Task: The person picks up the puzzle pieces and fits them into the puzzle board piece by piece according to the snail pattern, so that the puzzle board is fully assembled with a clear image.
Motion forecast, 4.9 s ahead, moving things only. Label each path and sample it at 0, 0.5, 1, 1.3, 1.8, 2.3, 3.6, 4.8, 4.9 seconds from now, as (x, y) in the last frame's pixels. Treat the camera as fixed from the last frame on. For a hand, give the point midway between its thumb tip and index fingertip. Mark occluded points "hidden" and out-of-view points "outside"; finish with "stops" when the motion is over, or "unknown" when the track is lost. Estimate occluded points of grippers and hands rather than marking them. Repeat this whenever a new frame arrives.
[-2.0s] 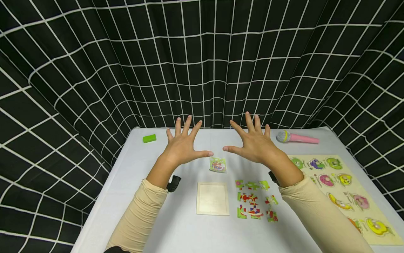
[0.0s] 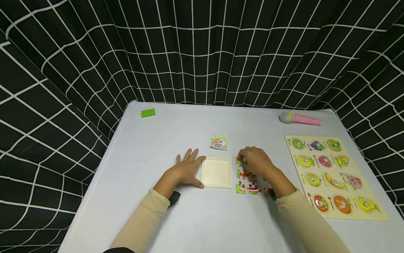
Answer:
green puzzle corner piece with pink spot: (240, 161) (211, 164) stops
green puzzle edge piece: (253, 165) (253, 165) (253, 165) (253, 165) (251, 164) (249, 164) (215, 163) stops
right hand: (244, 162) (217, 164) (213, 166) (221, 163) (255, 164) (255, 165) (221, 166) (269, 165) (269, 164)

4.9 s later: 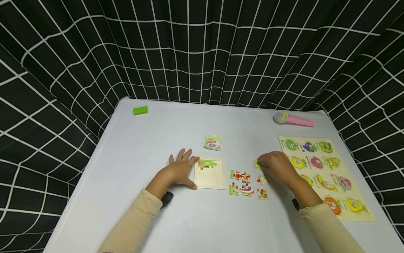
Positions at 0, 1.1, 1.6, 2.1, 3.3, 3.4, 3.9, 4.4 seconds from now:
light green puzzle corner piece: (258, 164) (218, 165) stops
green and red puzzle edge piece: (235, 175) hidden hidden (235, 174) (205, 172) (203, 172) (201, 170) (201, 169)
right hand: (264, 165) (225, 168) (224, 168) (239, 174) (212, 173) (209, 173) stops

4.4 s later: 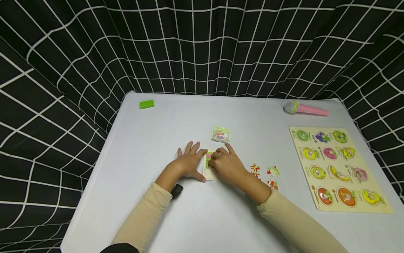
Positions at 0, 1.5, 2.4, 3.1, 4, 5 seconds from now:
red patterned puzzle center piece: (255, 169) (254, 169) (219, 165) stops
green and white puzzle piece with red tab: (273, 171) (273, 171) (273, 171) hidden (273, 171) (228, 166)
right hand: (216, 166) (260, 170) (224, 168) (247, 166) (280, 173) (234, 169)

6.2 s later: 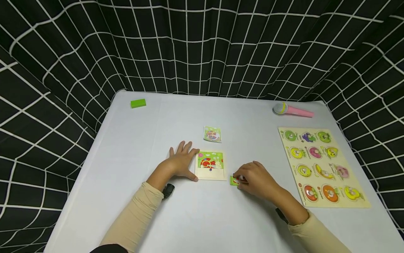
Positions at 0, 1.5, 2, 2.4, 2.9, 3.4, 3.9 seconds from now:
green puzzle corner piece with red curve: (234, 181) (203, 172) stops
red and purple puzzle edge piece: hidden hidden hidden hidden (247, 181) (243, 180) (214, 173)
right hand: (240, 182) (208, 173) (211, 178) (236, 180) (254, 184) (250, 181) (222, 176)

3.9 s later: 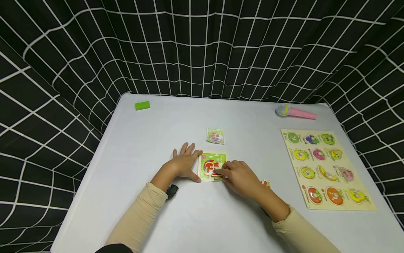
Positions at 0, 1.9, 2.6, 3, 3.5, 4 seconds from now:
red and green puzzle corner piece: (266, 184) (265, 186) (224, 175) (224, 174) stops
right hand: (225, 178) (267, 187) (228, 178) (227, 176) stops

